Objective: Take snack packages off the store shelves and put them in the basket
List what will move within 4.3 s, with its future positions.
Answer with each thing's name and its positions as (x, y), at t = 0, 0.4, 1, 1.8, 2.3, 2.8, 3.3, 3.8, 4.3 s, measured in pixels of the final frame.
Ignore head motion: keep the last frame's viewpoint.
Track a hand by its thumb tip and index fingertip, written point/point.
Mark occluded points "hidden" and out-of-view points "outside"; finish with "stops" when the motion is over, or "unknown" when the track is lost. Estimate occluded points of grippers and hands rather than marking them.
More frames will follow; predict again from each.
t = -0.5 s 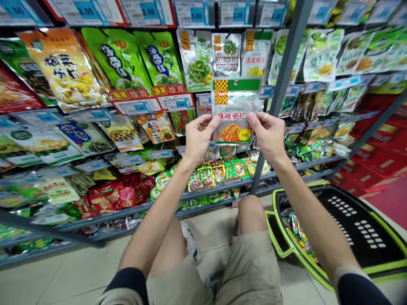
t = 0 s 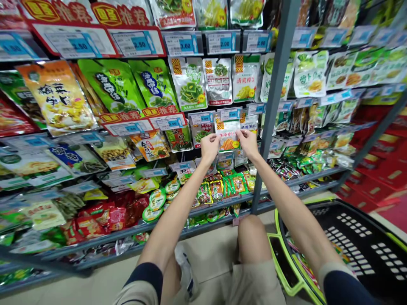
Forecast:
white and green spicy radish packet: hidden hidden hidden hidden hidden (306, 234) (250, 181) (229, 143) (233, 133)
left hand: (222, 136)/(222, 137) (221, 131)/(223, 133) (221, 121)/(222, 124) (227, 154)/(226, 167) (204, 228)/(198, 231) (215, 221)/(212, 222) (239, 183)/(234, 171) (218, 140)/(216, 138) (226, 129)/(224, 127)
right hand: (237, 129)/(236, 134) (237, 123)/(235, 128) (236, 116)/(234, 120) (251, 143)/(247, 143) unknown

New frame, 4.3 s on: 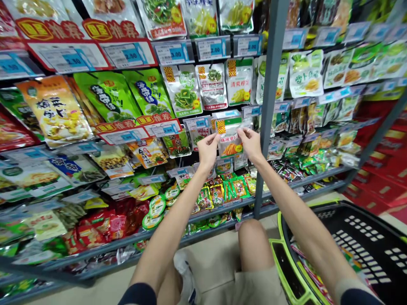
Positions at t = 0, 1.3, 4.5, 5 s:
left hand: (221, 133)/(220, 130) (220, 120)/(225, 130) (216, 231)/(220, 230) unknown
right hand: (238, 127)/(236, 131) (234, 115)/(237, 130) (261, 216)/(259, 216) (248, 219)/(245, 217)

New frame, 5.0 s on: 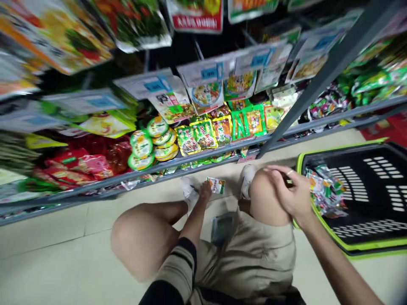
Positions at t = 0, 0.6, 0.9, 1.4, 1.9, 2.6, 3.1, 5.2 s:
white and green spicy radish packet: hidden (224, 184) (236, 144) outside outside outside outside outside
right hand: (274, 171)/(268, 167) (281, 159)/(276, 159) (270, 160)/(271, 146) unknown

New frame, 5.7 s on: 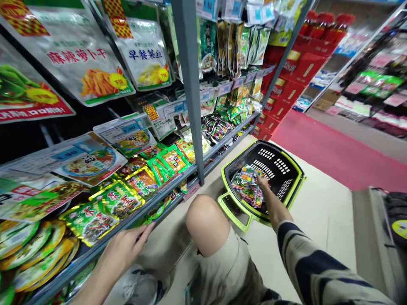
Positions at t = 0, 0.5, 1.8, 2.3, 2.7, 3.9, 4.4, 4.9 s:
white and green spicy radish packet: hidden (251, 176) (116, 86) (106, 80) (109, 85) (73, 58) stops
left hand: (150, 228)/(152, 231) (147, 231)/(149, 234) (21, 37)/(37, 45) outside/(26, 40) outside/(39, 53) (87, 251)/(91, 258) unknown

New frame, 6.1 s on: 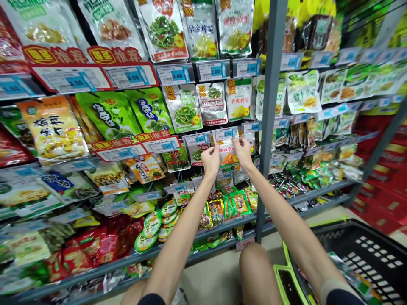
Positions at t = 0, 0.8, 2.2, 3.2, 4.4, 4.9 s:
white and green spicy radish packet: hidden hidden hidden (226, 216) (223, 149) (230, 151)
left hand: (218, 144)/(222, 151) (218, 140)/(222, 145) (215, 268)/(216, 265) (220, 194)/(220, 199) (216, 142)/(215, 143) (219, 264)/(218, 265)

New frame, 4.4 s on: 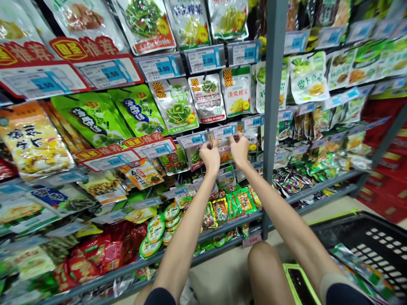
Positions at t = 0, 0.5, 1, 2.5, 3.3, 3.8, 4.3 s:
white and green spicy radish packet: hidden hidden (336, 263) (228, 146) (226, 151) (223, 147) (223, 147)
left hand: (216, 141)/(215, 142) (227, 266)/(226, 266) (228, 277)/(227, 272) (219, 143)/(220, 145) unknown
right hand: (231, 137)/(231, 138) (366, 255)/(371, 264) (318, 253)/(324, 255) (236, 138)/(233, 140) (232, 139)/(234, 143) (361, 251)/(366, 263) (329, 247)/(332, 252)

